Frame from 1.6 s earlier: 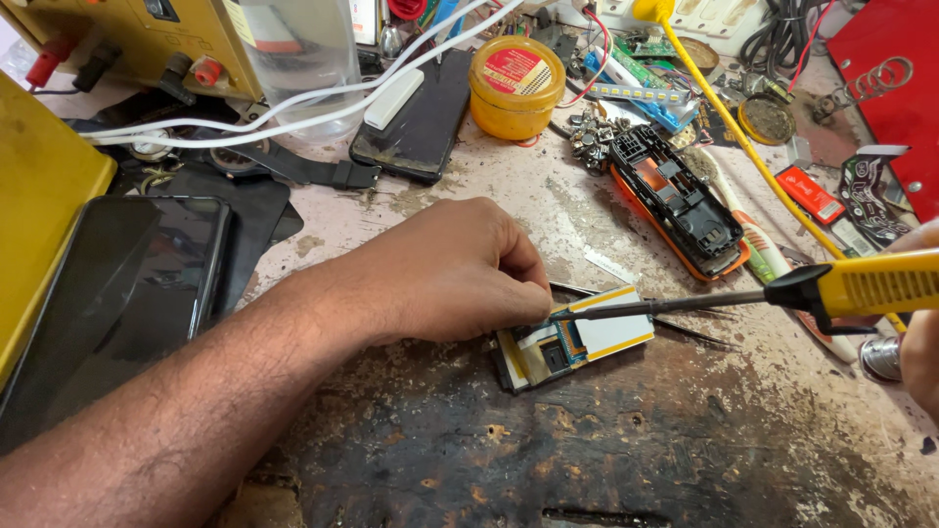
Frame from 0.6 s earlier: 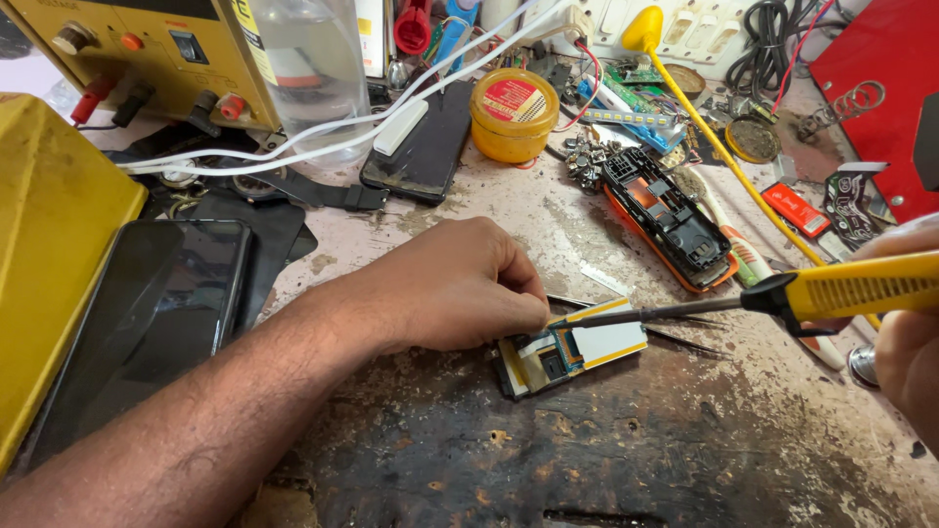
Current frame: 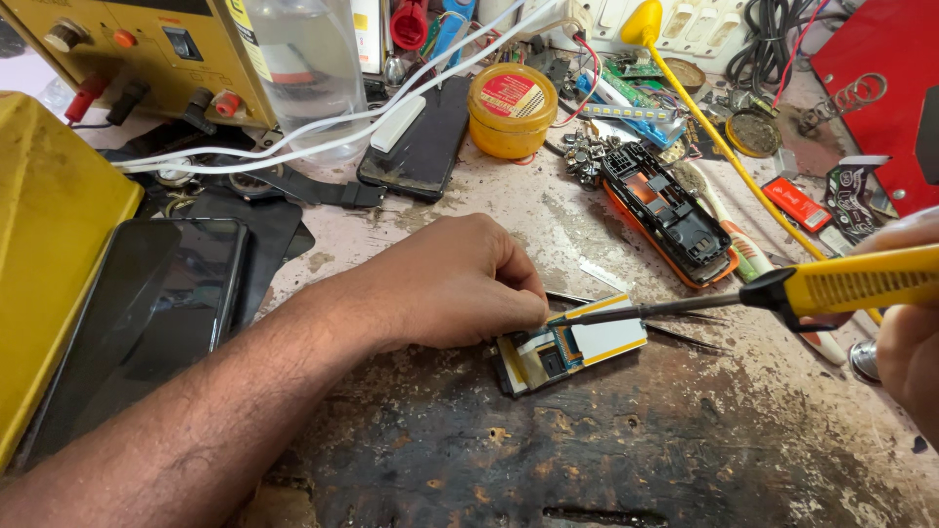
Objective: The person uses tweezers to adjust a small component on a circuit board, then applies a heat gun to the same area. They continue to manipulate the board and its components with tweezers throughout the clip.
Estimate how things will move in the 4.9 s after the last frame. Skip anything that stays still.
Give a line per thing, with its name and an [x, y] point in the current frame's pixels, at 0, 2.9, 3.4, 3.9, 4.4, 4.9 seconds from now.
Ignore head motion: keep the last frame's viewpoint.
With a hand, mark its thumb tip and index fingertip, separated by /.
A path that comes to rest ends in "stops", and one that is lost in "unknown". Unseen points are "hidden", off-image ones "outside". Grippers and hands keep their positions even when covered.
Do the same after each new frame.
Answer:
yellow soldering iron: [822, 287] hidden outside outside outside outside
phone circuit board with white screen: [572, 345] [579, 348] [580, 344] [576, 390] [596, 409] [596, 409]
small solder wire spool: [866, 361] [866, 361] [866, 361] [866, 361] [810, 291] [752, 219]
left hand: [531, 314]/[527, 320] [551, 361]/[527, 318] [533, 415]/[515, 328] [537, 386]/[569, 316] [839, 409]/[843, 336] [781, 268]/[773, 238]

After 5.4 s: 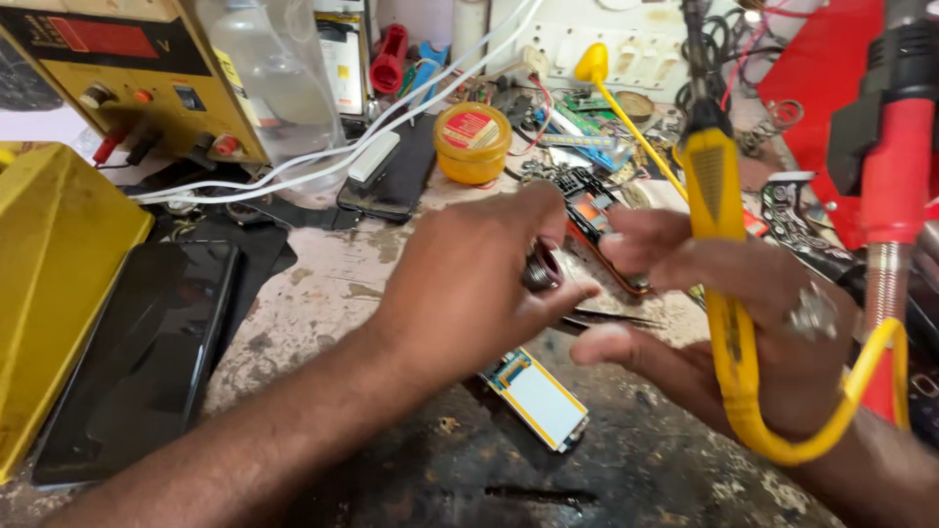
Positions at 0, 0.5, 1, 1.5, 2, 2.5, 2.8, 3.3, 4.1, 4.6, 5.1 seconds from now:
yellow soldering iron: [712, 176] [674, 218] [659, 206] [679, 186] [618, 261] [828, 187] [865, 143] [842, 179] [723, 236] [860, 152] [814, 177]
phone circuit board with white screen: [528, 393] [528, 393] [528, 393] [528, 393] [516, 375] [518, 384] [523, 386] [514, 379] [515, 335] [522, 336] [524, 337]
small solder wire spool: [541, 267] [563, 308] hidden hidden hidden hidden hidden hidden hidden hidden hidden
left hand: [585, 296]/[544, 238] [595, 330]/[563, 266] [599, 295]/[581, 270] [516, 239]/[499, 249] [498, 285]/[485, 286] [494, 331]/[481, 329] [490, 342]/[481, 336] [502, 330]/[489, 318] [495, 315]/[481, 313] stops
right hand: [591, 350]/[665, 262] [601, 371]/[647, 311] [603, 302]/[639, 276] [603, 314]/[644, 281] [549, 458]/[583, 332] [807, 228]/[830, 190] [828, 159]/[854, 130] [809, 231]/[826, 204] [701, 283]/[703, 224] [885, 190]/[859, 205] [843, 191]/[811, 200]

